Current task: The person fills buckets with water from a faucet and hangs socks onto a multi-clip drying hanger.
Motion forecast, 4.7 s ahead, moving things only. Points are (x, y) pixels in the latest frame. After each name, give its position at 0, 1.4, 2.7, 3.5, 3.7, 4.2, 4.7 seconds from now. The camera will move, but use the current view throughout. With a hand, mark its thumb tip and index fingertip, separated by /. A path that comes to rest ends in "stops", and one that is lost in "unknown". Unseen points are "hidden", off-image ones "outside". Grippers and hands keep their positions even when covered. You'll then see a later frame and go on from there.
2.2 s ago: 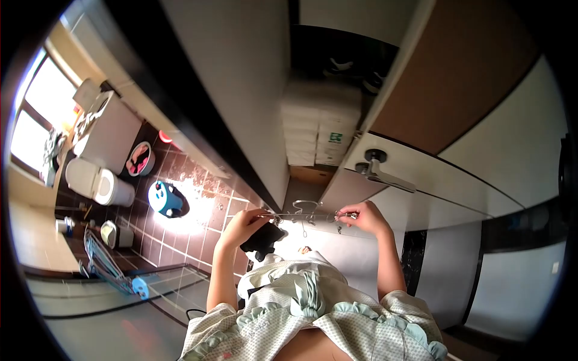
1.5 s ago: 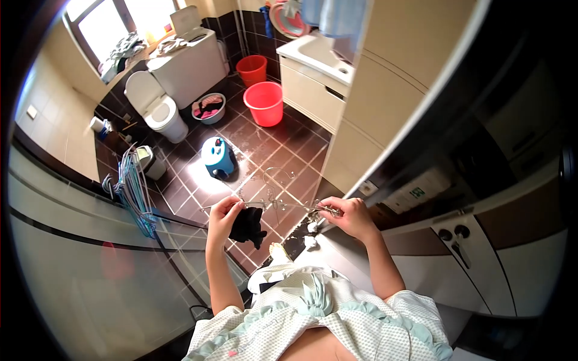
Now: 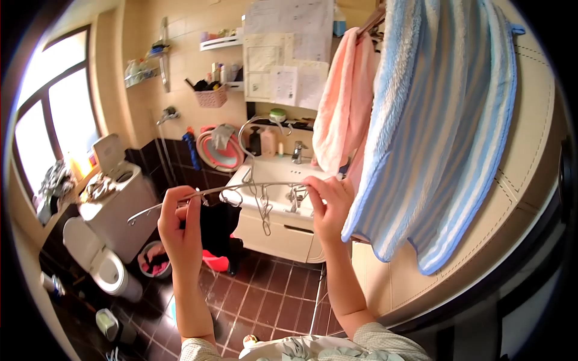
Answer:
metal multi-clip hanger: (253, 188) (373, 81) hidden hidden hidden hidden hidden
black sock with blue stripe: (219, 230) (305, 107) (261, 212) (253, 232) (256, 234) (257, 243) (257, 237)
black sock with blue stripe: (222, 239) (300, 116) (247, 215) (234, 232) (232, 235) (223, 239) (226, 240)
left hand: (196, 197)/(194, 192) (313, 69)/(319, 66) (261, 196)/(268, 196) (247, 223)/(253, 227) (240, 236)/(258, 230) (232, 238)/(262, 234) (251, 233)/(264, 231)
right hand: (308, 187)/(307, 183) (392, 102)/(405, 83) (271, 211)/(270, 215) (264, 228)/(269, 226) (265, 234)/(272, 232) (270, 243)/(284, 236) (265, 247)/(275, 242)

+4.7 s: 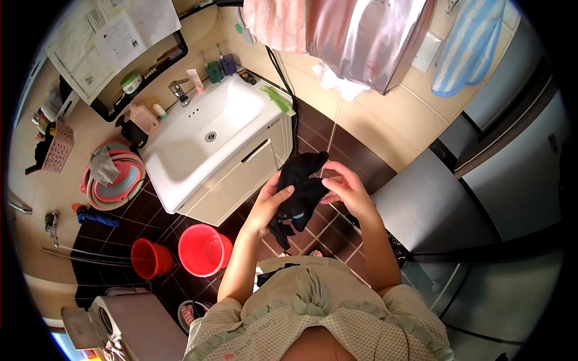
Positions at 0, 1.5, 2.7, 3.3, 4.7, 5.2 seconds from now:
black sock with blue stripe: (301, 185) (304, 181) (327, 171) (331, 128) (264, 16) (270, 20)
black sock with blue stripe: (281, 231) (289, 220) (322, 185) (320, 142) (220, 13) (230, 9)
left hand: (294, 189)/(295, 172) (298, 201)/(280, 150) (336, 145)/(341, 142) (346, 98)/(346, 65) outside outside
right hand: (325, 182)/(321, 168) (324, 185)/(317, 168) (347, 145)/(346, 133) (370, 91)/(368, 84) outside outside

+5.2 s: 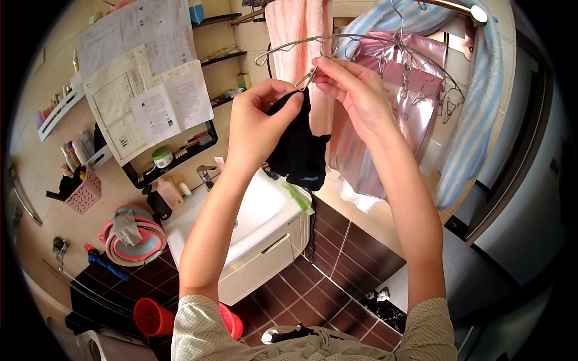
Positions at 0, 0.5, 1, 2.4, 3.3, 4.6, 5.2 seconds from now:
black sock with blue stripe: (301, 144) (305, 138) (345, 175) stops
black sock with blue stripe: (278, 161) (282, 158) (274, 182) (331, 277) (318, 294) (298, 302) (297, 289)
left hand: (298, 97)/(297, 96) (294, 90)/(295, 87) (273, 133)/(271, 118) (320, 290)/(318, 273) (301, 288)/(300, 279) (290, 291)/(292, 284) (275, 283)/(284, 278)
right hand: (326, 62)/(313, 62) (329, 67)/(318, 69) (341, 116)/(343, 93) (350, 255)/(350, 255) (346, 289)/(344, 282) (320, 275)/(319, 272) (317, 285)/(315, 283)

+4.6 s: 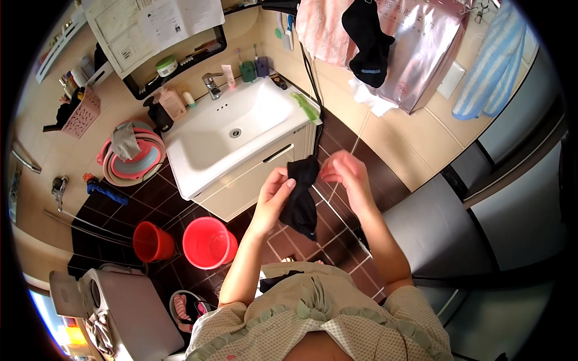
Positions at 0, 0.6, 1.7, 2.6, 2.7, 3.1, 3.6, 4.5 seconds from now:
black sock with blue stripe: (302, 196) (302, 181) (320, 182) (313, 179) (308, 181) (325, 186) (349, 184) (339, 186)
left hand: (295, 181)/(298, 174) (278, 170)/(288, 167) (300, 168)/(303, 169) (287, 162)/(290, 159) (282, 158)/(288, 155) (316, 160)/(321, 156) (344, 197)/(330, 196) (315, 192)/(320, 164)
right hand: (330, 165)/(329, 164) (325, 180)/(322, 177) (343, 156)/(327, 166) (341, 165)/(338, 182) (338, 167)/(334, 179) (342, 161)/(334, 171) (369, 143)/(360, 152) (370, 171)/(359, 172)

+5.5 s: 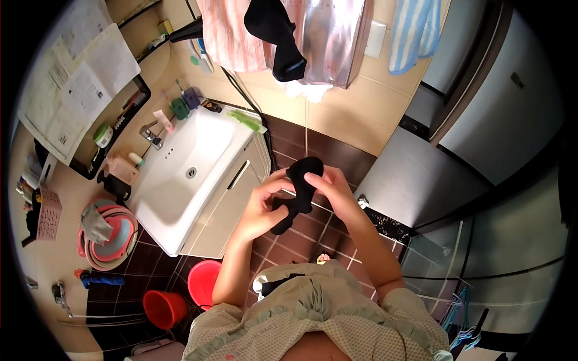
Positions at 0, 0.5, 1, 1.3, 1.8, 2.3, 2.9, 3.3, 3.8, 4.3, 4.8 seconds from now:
black sock with blue stripe: (299, 191) (315, 159) (329, 85) (334, 48) (310, 40) (306, 26) (299, 25) (297, 26) (291, 24) stops
left hand: (283, 208)/(298, 188) (301, 162)/(301, 139) (325, 47)/(323, 44) (332, 13)/(326, 12) (316, 4)/(311, 3) outside outside outside outside (207, 217)/(207, 213) (229, 341)/(225, 338)
right hand: (308, 174)/(299, 172) (313, 139)/(311, 137) (353, 45)/(343, 41) outside outside outside outside outside outside (225, 212)/(209, 208) (230, 345)/(219, 345)

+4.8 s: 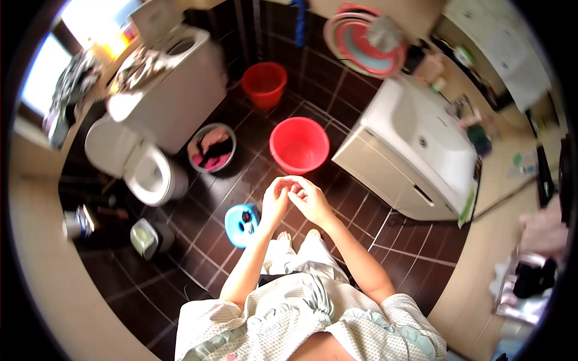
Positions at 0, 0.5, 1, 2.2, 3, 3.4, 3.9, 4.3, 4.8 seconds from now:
black sock with red heart: (247, 217) (247, 217) (247, 217) (243, 211) (270, 167) (303, 171) (364, 210) (412, 251) (437, 278)
left hand: (285, 189)/(290, 183) (250, 245)/(249, 242) (256, 240)/(253, 238) (233, 209)/(234, 211) (256, 165)/(258, 159) (255, 171)/(257, 162) (297, 168)/(308, 166) (401, 237)/(401, 232) (452, 276)/(447, 277)
right hand: (291, 195)/(289, 180) (261, 219)/(257, 217) (257, 221)/(252, 219) (239, 214)/(238, 206) (285, 158)/(282, 151) (344, 164)/(338, 147) (426, 220)/(430, 212) (439, 255)/(444, 249) (452, 281)/(453, 270)

